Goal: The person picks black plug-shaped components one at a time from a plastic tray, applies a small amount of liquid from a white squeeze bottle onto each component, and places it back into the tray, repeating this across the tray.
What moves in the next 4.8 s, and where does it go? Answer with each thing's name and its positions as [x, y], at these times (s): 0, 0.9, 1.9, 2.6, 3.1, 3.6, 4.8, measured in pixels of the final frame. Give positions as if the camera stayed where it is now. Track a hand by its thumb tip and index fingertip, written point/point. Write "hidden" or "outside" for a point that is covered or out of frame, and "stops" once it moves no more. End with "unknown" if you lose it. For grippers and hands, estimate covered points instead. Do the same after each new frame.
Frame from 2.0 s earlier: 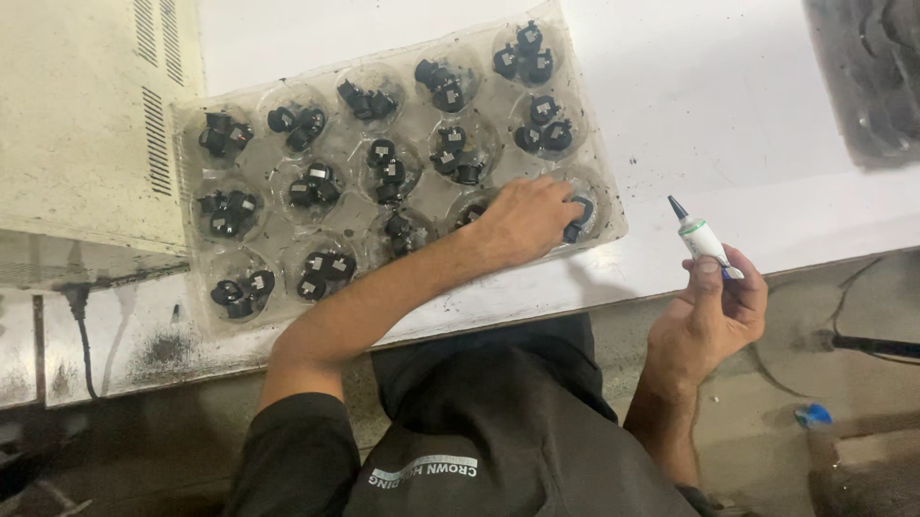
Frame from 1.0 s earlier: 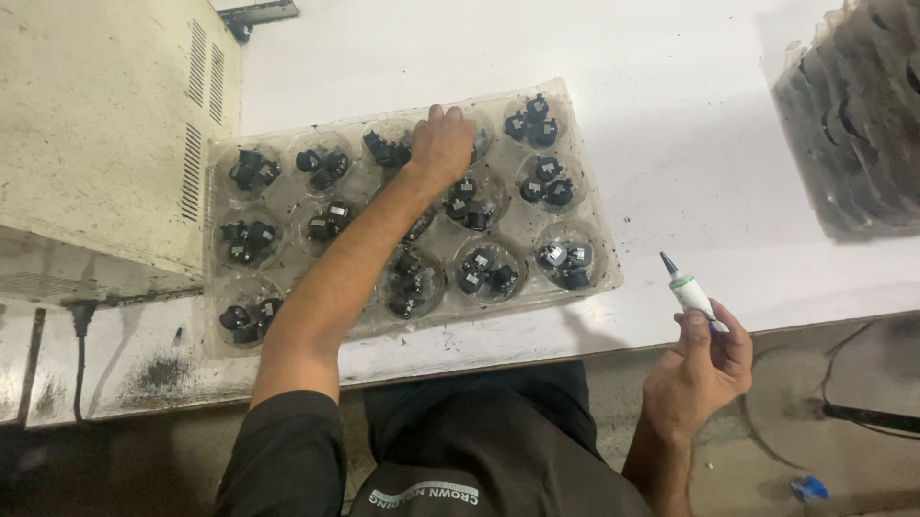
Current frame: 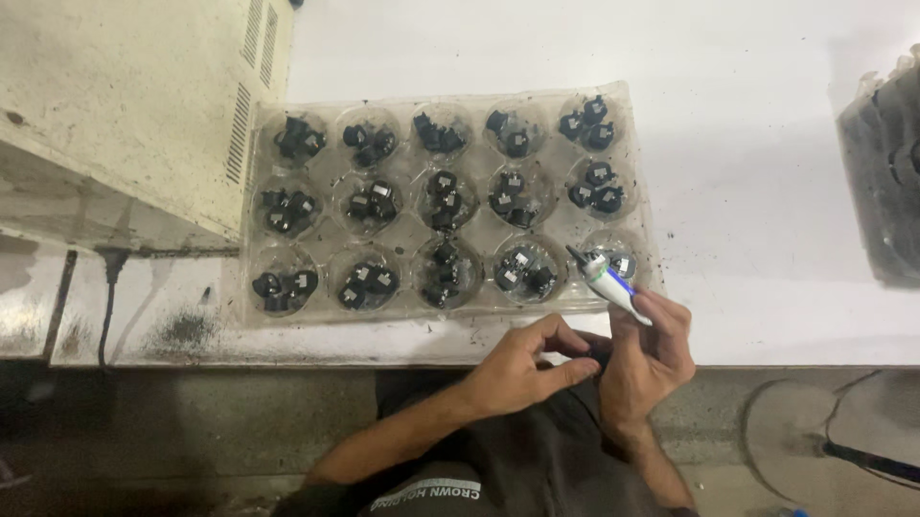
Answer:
white glue tube with blue label: [608, 284] [559, 315] [555, 320] [559, 326] [559, 328] [575, 329] [601, 323]
black plug component: [597, 353] [499, 259] [498, 268] [502, 270] [503, 271] [510, 279] [511, 290]
left hand: [593, 369]/[591, 345] [489, 281]/[494, 242] [491, 291]/[492, 251] [494, 292]/[497, 254] [494, 294]/[495, 255] [504, 299]/[503, 262] [498, 305]/[503, 283]
right hand: [622, 311]/[635, 300] [559, 335]/[577, 333] [559, 337]/[572, 336] [566, 344]/[577, 343] [567, 347]/[579, 346] [583, 349]/[597, 346] [604, 338]/[630, 338]

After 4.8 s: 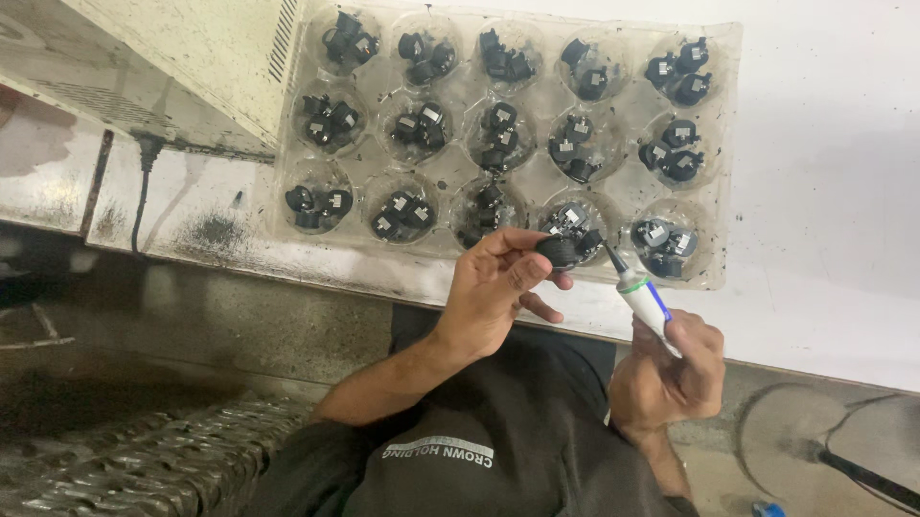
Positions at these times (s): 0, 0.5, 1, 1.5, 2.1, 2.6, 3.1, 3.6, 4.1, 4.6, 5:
white glue tube with blue label: [645, 302] [619, 305] [616, 299] [616, 299] [613, 301] [609, 303] [591, 295] [656, 298] [682, 295] [713, 305] [696, 302]
black plug component: [556, 250] [558, 255] [560, 254] [560, 255] [557, 255] [552, 252] [546, 232] [610, 62] [613, 60] stops
black plug component: [575, 53] [575, 53] [575, 53] [575, 53] [575, 53] [575, 53] [575, 53] hidden hidden hidden [575, 89]
left hand: [538, 263]/[547, 241] [542, 272]/[547, 247] [543, 273]/[548, 249] [543, 273]/[547, 246] [539, 270]/[545, 245] [528, 257]/[543, 248] [519, 229]/[527, 242] [616, 81]/[598, 61] [630, 67]/[604, 67] [578, 53]/[578, 49] [583, 103]/[575, 99]
right hand: [643, 318]/[675, 324] [618, 319]/[643, 327] [618, 313]/[641, 324] [618, 315]/[641, 323] [615, 316]/[639, 321] [612, 321]/[634, 325] [603, 320]/[614, 312] [657, 323]/[680, 321] [679, 316]/[705, 316] [710, 333]/[735, 329] [689, 323]/[709, 319]

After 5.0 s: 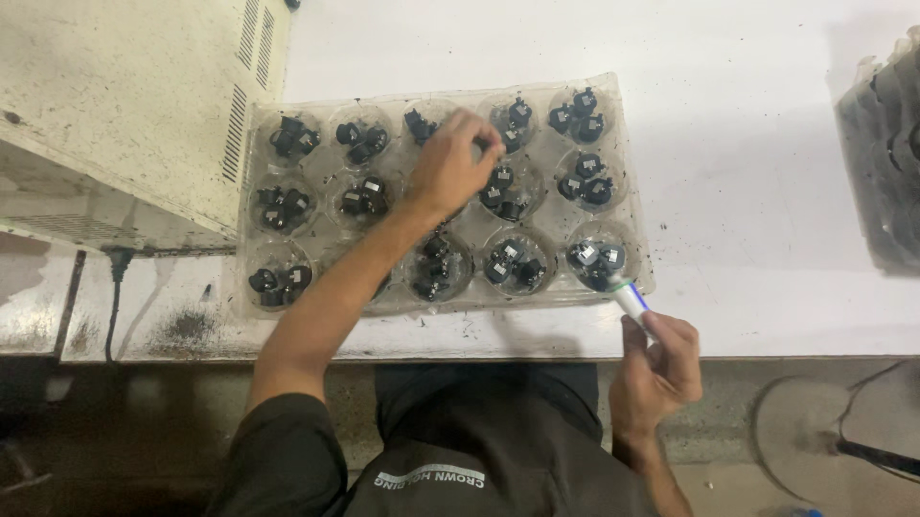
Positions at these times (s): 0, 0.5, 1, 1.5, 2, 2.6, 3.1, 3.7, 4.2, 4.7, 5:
white glue tube with blue label: [630, 302] [585, 270] [551, 299] [539, 301] [537, 303] [536, 306] [547, 306] [540, 304] [539, 308] [544, 317] [571, 316]
black plug component: [482, 142] [568, 331] [485, 246] [479, 250] [480, 253] [480, 254] [489, 271] [488, 275] [487, 278] [488, 281] [489, 237]
left hand: [498, 152]/[491, 150] [559, 347]/[562, 324] [481, 270]/[485, 237] [482, 274]/[483, 236] [482, 277]/[482, 238] [480, 277]/[483, 246] [483, 278]/[489, 280] [483, 280]/[487, 278] [480, 283]/[484, 285] [478, 279]/[493, 293] [485, 240]/[485, 241]
right hand: [629, 323]/[643, 315] [585, 292]/[599, 284] [557, 319]/[569, 316] [547, 322]/[554, 317] [546, 324]/[552, 320] [545, 327]/[551, 323] [556, 326]/[561, 325] [548, 325]/[552, 322] [546, 329]/[552, 326] [551, 338]/[557, 335] [578, 335]/[586, 332]

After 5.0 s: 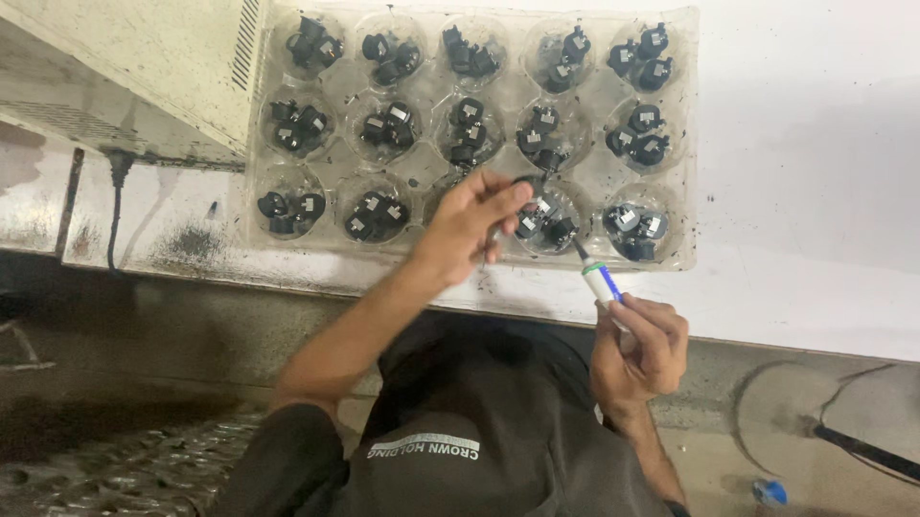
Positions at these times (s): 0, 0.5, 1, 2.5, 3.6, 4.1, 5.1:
white glue tube with blue label: [601, 284] [664, 307] [662, 296] [669, 232] [582, 274] [569, 264] [563, 273]
black plug component: [528, 188] [550, 43] [542, 35] stops
black plug component: [559, 75] [559, 75] [559, 75] [613, 251] [522, 204] [519, 204] [517, 212]
left hand: [520, 191]/[516, 191] [549, 58]/[543, 34] [544, 64]/[527, 61] [616, 247]/[621, 235] [504, 224]/[520, 184] [505, 226]/[516, 185] [504, 231]/[514, 195]
right hand: [604, 305]/[616, 304] [662, 329]/[680, 332] [656, 319]/[674, 318] [673, 249]/[695, 256] [585, 293]/[601, 296] [575, 286]/[587, 283] [571, 295]/[581, 293]

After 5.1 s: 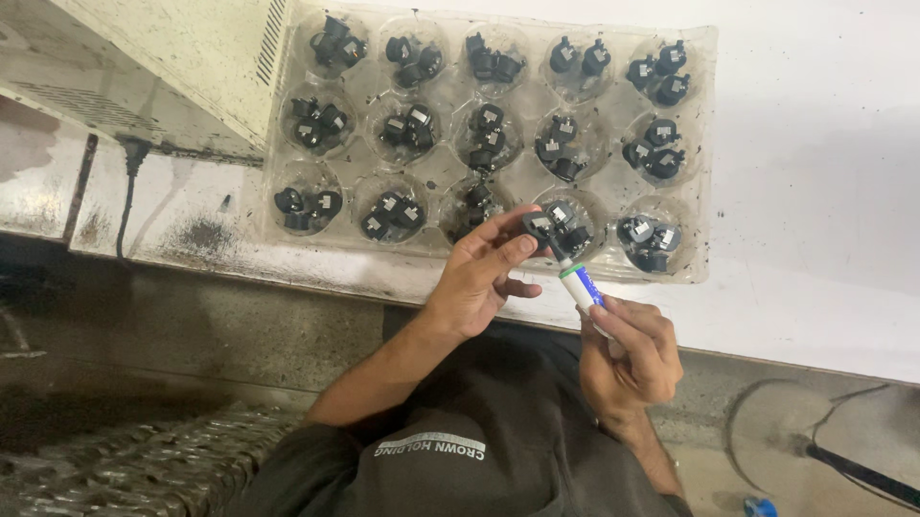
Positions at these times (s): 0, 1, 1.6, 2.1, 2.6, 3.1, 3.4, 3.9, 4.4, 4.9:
white glue tube with blue label: [581, 289] [590, 283] [586, 283] [583, 285] [583, 293] [600, 290] [619, 299] [663, 292] [671, 296] [660, 297]
black plug component: [536, 227] [541, 243] [539, 245] [536, 245] [534, 243] [539, 169] [574, 86] stops
black plug component: [562, 128] [562, 128] [562, 128] [562, 128] [562, 128] [562, 128] [562, 128] [567, 132] [572, 136] [635, 270]
left hand: [523, 244]/[534, 210] [527, 248]/[536, 241] [526, 249]/[534, 241] [522, 248]/[533, 244] [511, 239]/[530, 249] [538, 184]/[540, 165] [569, 102]/[577, 77] [567, 123]/[568, 106] [566, 153]/[566, 126] [599, 288]/[614, 255]
right hand: [586, 310]/[598, 309] [595, 305]/[607, 303] [589, 305]/[602, 304] [588, 305]/[600, 304] [587, 315]/[599, 315] [600, 314]/[613, 310] [617, 322]/[635, 322] [655, 313]/[674, 312] [672, 319]/[696, 311] [655, 316]/[685, 320]

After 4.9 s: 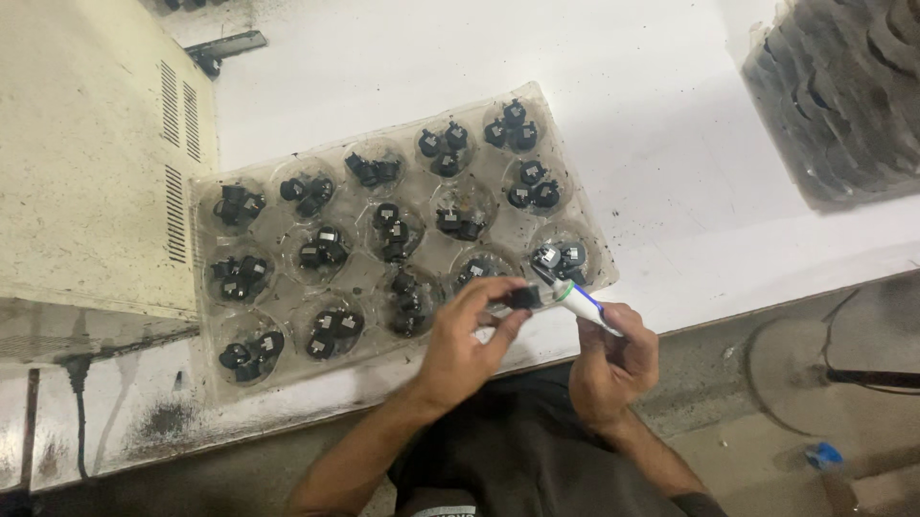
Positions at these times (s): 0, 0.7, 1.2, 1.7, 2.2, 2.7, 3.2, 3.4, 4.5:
white glue tube with blue label: [581, 303] [540, 319] [532, 319] [524, 321] [529, 326] [533, 330] [523, 324] [522, 324] [552, 312]
black plug component: [523, 297] [529, 342] [533, 353] [507, 338] [467, 303] [455, 279] [452, 282] [452, 282] [454, 292]
left hand: [525, 318]/[523, 285] [524, 368]/[523, 333] [528, 380]/[532, 349] [498, 358]/[499, 328] [460, 326]/[459, 292] [460, 305]/[457, 266] [460, 305]/[457, 268] [460, 306]/[455, 268] [445, 303]/[455, 286]
right hand: [585, 321]/[607, 314] [552, 337]/[565, 328] [544, 335]/[555, 329] [536, 343]/[547, 338] [539, 348]/[552, 344] [542, 351]/[555, 351] [535, 341]/[545, 337] [534, 340]/[544, 337] [558, 331]/[570, 327]

